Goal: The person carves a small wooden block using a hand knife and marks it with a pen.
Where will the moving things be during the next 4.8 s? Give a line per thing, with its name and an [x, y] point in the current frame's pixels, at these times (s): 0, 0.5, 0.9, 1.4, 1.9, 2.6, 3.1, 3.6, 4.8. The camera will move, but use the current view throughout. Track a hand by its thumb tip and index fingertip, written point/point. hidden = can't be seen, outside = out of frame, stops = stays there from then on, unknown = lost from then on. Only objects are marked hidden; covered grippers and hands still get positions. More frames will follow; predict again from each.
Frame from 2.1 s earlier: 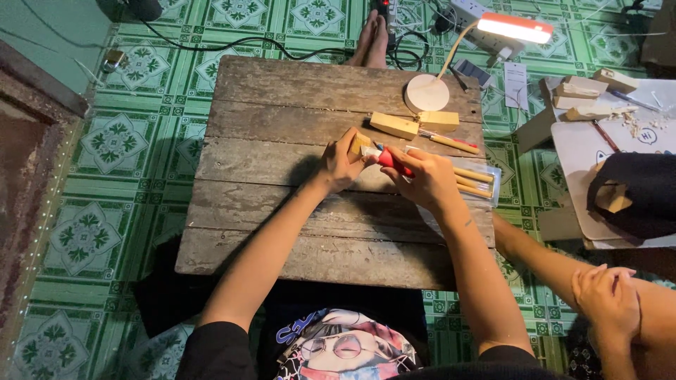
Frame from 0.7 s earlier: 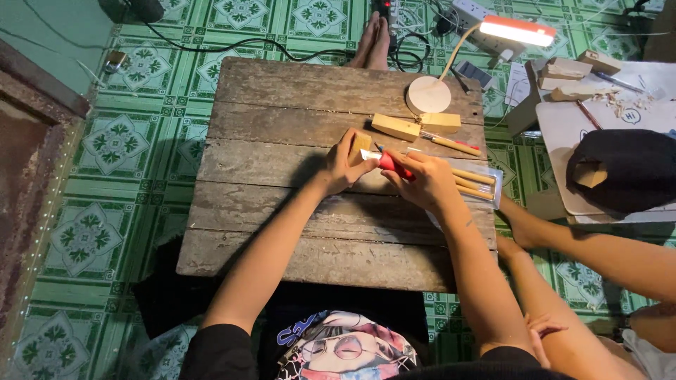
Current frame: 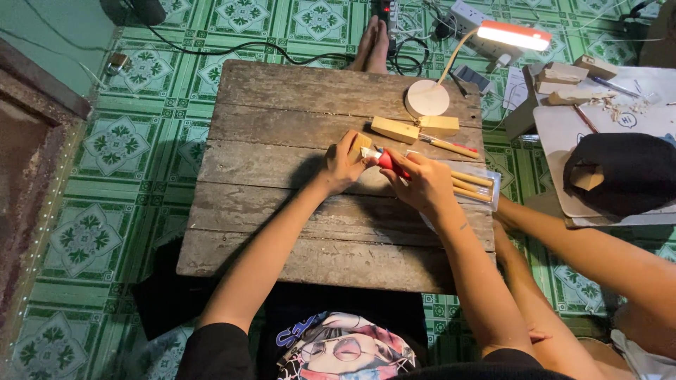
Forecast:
right hand: [385, 172]/[384, 153] [384, 170]/[385, 150] [387, 162]/[393, 142] [384, 173]/[383, 155] stops

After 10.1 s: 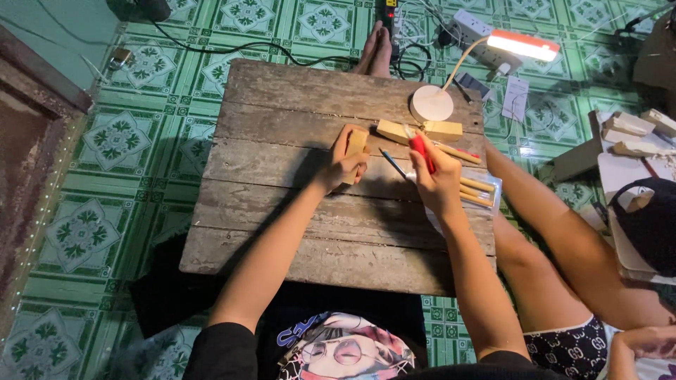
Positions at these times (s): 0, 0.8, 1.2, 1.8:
small wooden block: [355, 151] [354, 141] [345, 134] [343, 137]
red-handled carving knife: [419, 148] [431, 140] [425, 142] [418, 145]
left hand: [368, 152]/[368, 134] [356, 136]/[355, 126] [346, 128]/[338, 111] [341, 145]/[345, 134]

